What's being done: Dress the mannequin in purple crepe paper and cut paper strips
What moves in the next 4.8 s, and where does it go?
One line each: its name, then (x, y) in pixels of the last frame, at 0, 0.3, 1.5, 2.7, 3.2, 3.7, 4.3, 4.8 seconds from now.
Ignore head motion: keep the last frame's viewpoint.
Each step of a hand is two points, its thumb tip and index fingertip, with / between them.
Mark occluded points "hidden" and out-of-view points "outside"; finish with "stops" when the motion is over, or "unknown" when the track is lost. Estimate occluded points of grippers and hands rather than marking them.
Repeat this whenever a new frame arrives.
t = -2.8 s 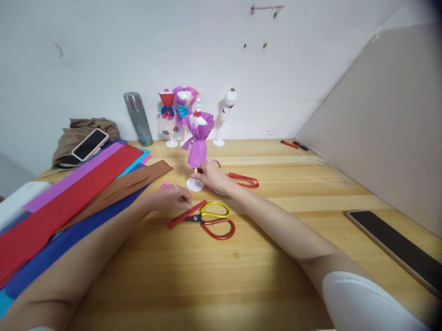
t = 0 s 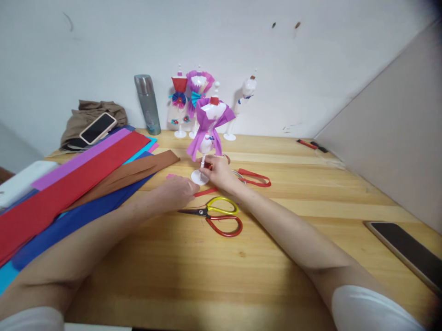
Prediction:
red crepe paper sheet: (73, 189) (73, 189) (46, 205) (51, 195) (60, 218) (50, 185) (60, 196) (60, 196)
brown crepe paper sheet: (128, 176) (128, 176) (128, 176) (128, 176) (116, 174) (111, 125) hidden hidden
narrow red paper strip: hidden (206, 191) (197, 195) stops

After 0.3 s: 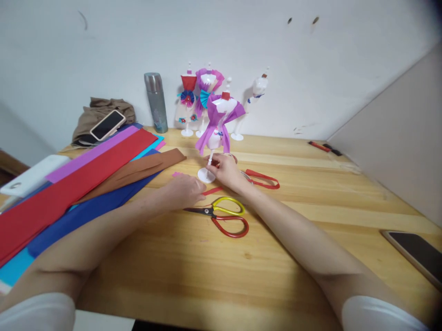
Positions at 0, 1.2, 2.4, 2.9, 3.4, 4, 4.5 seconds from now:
red crepe paper sheet: (79, 186) (57, 197) (63, 187) (71, 210) (62, 178) (71, 189) (71, 189)
brown crepe paper sheet: (135, 171) (135, 171) (135, 171) (123, 170) (121, 121) hidden hidden
narrow red paper strip: (211, 190) (202, 194) stops
left hand: (204, 195)/(193, 198) (148, 148)/(144, 146) (131, 132)/(134, 134) (155, 168)/(148, 161) (106, 123)/(107, 128) (145, 158)/(141, 154) (150, 155)/(137, 154)

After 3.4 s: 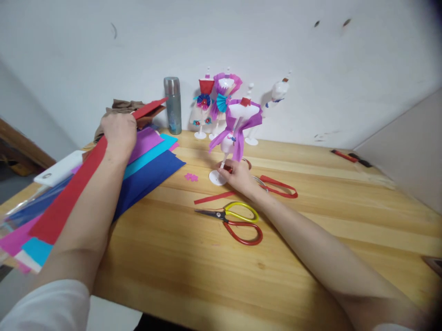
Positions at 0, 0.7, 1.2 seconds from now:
turquoise crepe paper sheet: (135, 165) (135, 165) (161, 146)
red crepe paper sheet: (86, 171) (91, 182) (91, 182)
left hand: (128, 123)/(127, 127) (159, 157)/(155, 153) (164, 155)/(151, 153)

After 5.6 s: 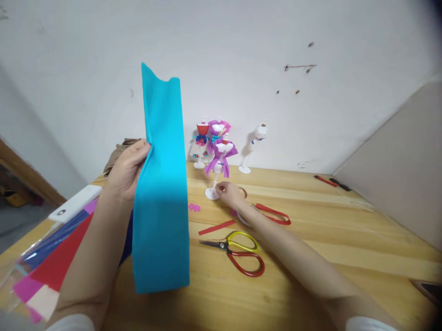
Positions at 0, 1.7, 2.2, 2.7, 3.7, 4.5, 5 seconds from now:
scissors with red and yellow handles: (233, 249) (233, 249) (233, 249) (233, 249) (239, 245) (264, 214) (262, 221)
turquoise crepe paper sheet: (163, 184) (267, 262) (248, 242) (220, 285) (217, 281) (216, 272) (215, 269)
dark blue crepe paper sheet: (128, 237) (135, 197) (147, 204) stops
left hand: (157, 143)/(164, 144) (147, 178)/(141, 175) (201, 211)/(201, 211) (195, 263)/(188, 253) (185, 256)/(183, 256) (210, 229)/(199, 235) (172, 237)/(170, 237)
right hand: (217, 191)/(216, 194) (281, 249)/(258, 257) (284, 247)/(250, 236) (245, 245)/(235, 239) (240, 254)/(223, 242) (252, 220)/(245, 204) (255, 236)/(246, 221)

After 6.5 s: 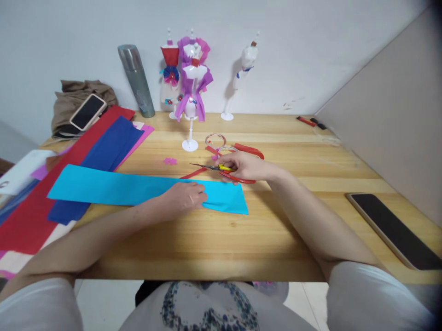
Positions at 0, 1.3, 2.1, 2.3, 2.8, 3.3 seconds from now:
scissors with red and yellow handles: (222, 169) (219, 178) (216, 173) stops
turquoise crepe paper sheet: (147, 189) (146, 190) (147, 196) (147, 198) (147, 197) (157, 190)
left hand: (200, 203)/(195, 207) (190, 203)/(188, 208) (187, 202)/(181, 199) (188, 200)/(182, 199) (192, 203)/(183, 202) (153, 199)/(158, 197)
right hand: (219, 178)/(215, 174) (215, 189)/(209, 180) (215, 177)/(214, 180) (210, 193)/(213, 198) (212, 193)/(220, 197) (215, 175)/(225, 181)

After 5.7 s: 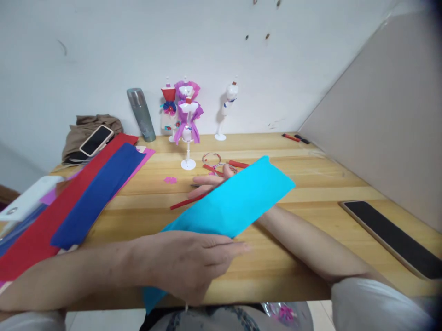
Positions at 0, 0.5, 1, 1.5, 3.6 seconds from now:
scissors with red and yellow handles: (212, 187) (212, 187) (212, 187) (212, 187) (223, 174)
turquoise crepe paper sheet: (220, 213) (237, 204) (183, 202) (168, 207) (147, 197)
left hand: (213, 287)/(221, 269) (191, 202)/(197, 184) (127, 177)/(125, 178) unknown

